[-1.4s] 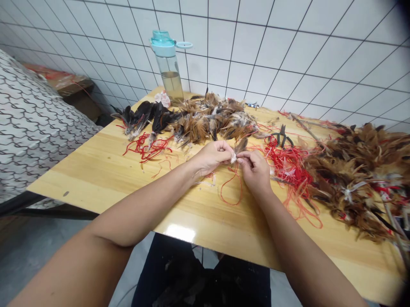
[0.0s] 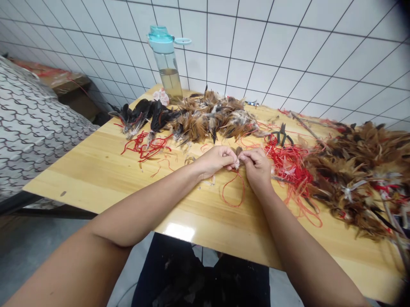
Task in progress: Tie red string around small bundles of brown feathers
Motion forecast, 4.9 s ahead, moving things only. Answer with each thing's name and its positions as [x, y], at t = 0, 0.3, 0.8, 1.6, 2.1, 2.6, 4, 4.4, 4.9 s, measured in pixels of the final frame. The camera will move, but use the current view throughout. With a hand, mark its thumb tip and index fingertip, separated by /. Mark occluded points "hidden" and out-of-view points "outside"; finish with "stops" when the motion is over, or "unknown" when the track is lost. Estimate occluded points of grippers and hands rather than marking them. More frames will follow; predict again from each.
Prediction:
small bundle of brown feathers: [238, 157] [240, 153] [236, 145] [238, 149] [238, 155] [235, 155] [237, 161] stops
left hand: [238, 162]/[237, 163] [241, 156]/[235, 157] [234, 150]/[229, 149] [237, 155]/[234, 154] [238, 162]/[237, 159] [235, 161]/[233, 156] [241, 166]/[237, 166] stops
right hand: [243, 155]/[237, 158] [243, 158]/[236, 157] [237, 164]/[229, 147] [239, 158]/[237, 156] [240, 162]/[237, 165] [237, 159]/[239, 160] [240, 159]/[237, 156] [241, 161]/[239, 164] [239, 162]/[235, 161]

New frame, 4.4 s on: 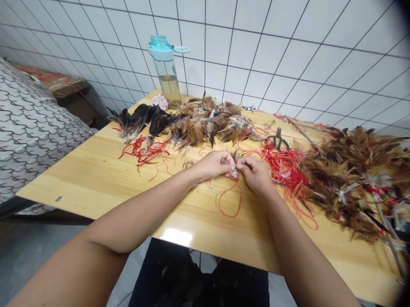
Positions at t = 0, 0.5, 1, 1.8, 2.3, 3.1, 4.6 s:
small bundle of brown feathers: [236, 162] [235, 162] [236, 161] [233, 154] [235, 156] [236, 158] [237, 164]
left hand: [236, 169]/[234, 168] [236, 168]/[233, 167] [236, 166]/[233, 165] [230, 159]/[228, 157] [235, 159]/[232, 158] [234, 161]/[234, 161] [236, 162]/[239, 165]
right hand: [238, 165]/[236, 168] [236, 166]/[232, 165] [238, 164]/[238, 166] [235, 163]/[232, 160] [238, 161]/[235, 159] stops

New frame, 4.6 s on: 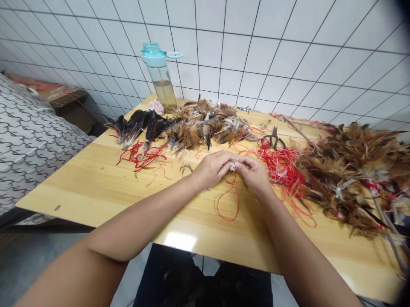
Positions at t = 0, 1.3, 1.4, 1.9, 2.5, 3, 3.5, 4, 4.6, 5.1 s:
small bundle of brown feathers: [233, 165] [234, 163] [234, 163] [233, 159] [235, 158] [235, 157] [235, 166] [233, 160] [235, 160] [236, 153]
left hand: [232, 163]/[234, 166] [229, 164]/[230, 167] [229, 165]/[230, 168] [231, 165]/[230, 168] [227, 166]/[229, 169] stops

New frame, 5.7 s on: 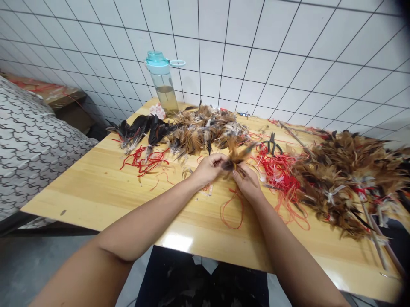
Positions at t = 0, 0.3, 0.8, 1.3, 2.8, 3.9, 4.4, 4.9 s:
small bundle of brown feathers: [235, 159] [236, 166] [240, 156] [338, 181] hidden hidden hidden hidden
looped red string: [232, 208] [231, 208] [233, 206] [233, 206] [233, 203] [224, 203] stops
left hand: [234, 170]/[229, 166] [234, 171]/[229, 169] [230, 168]/[230, 161] [223, 164]/[227, 162] [229, 178]/[224, 174] [230, 162]/[224, 162] [239, 181]/[243, 180] [241, 181]/[240, 184]
right hand: [231, 170]/[229, 170] [231, 170]/[233, 173] [242, 165]/[241, 170] [339, 185]/[335, 186] [247, 159]/[244, 161] [227, 163]/[227, 167] [257, 153]/[254, 157] unknown

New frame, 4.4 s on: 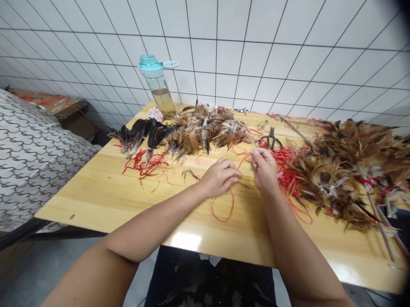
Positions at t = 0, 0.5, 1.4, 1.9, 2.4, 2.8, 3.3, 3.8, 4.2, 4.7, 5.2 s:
left hand: [237, 178]/[241, 177] [240, 178]/[240, 181] [220, 163]/[220, 163] [220, 163]/[220, 163] [220, 163]/[220, 163] [220, 164]/[219, 162] [220, 163]/[219, 162] [218, 166]/[223, 162] [222, 165]/[222, 166] [222, 165]/[222, 164] [225, 160]/[225, 160]

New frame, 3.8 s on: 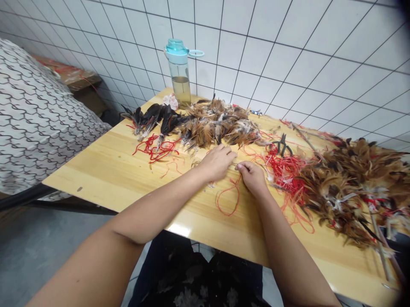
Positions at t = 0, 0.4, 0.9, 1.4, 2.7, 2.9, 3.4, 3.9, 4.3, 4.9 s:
tuft of loose brown feathers: hidden hidden hidden hidden hidden hidden hidden [197, 138] [198, 138] [214, 141]
left hand: [229, 163]/[234, 160] [233, 163]/[231, 164] [233, 163]/[233, 162] [238, 158]/[238, 158] [241, 155]/[232, 159] [239, 154]/[232, 158] [231, 148]/[231, 148] [185, 136]/[184, 136] [194, 136]/[191, 137] [206, 140]/[205, 140]

